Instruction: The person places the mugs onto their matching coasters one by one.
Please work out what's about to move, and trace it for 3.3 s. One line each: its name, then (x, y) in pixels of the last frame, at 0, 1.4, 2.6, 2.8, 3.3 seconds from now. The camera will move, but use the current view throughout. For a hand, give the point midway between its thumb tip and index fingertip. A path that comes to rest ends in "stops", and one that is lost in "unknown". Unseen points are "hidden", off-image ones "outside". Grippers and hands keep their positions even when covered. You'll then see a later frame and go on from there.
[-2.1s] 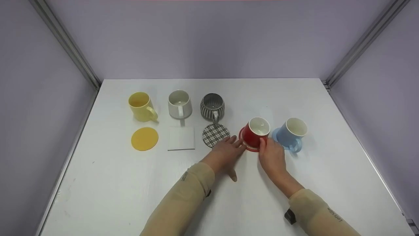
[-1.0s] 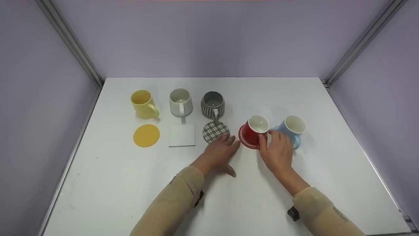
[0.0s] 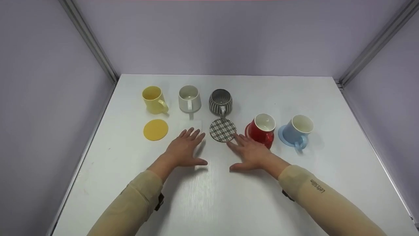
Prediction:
left hand: (204, 148) (213, 124) (220, 116) (222, 116) (223, 113)

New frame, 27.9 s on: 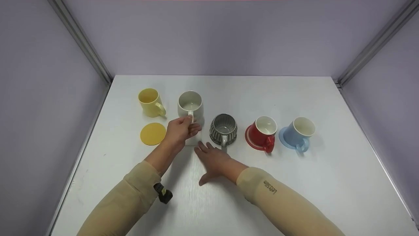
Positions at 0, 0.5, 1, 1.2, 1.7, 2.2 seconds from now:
white mug: (191, 106) (189, 108) (189, 112) (189, 114) (188, 118) (188, 119)
left hand: (193, 118) (191, 121) (191, 125) (191, 127) (190, 130) (189, 133)

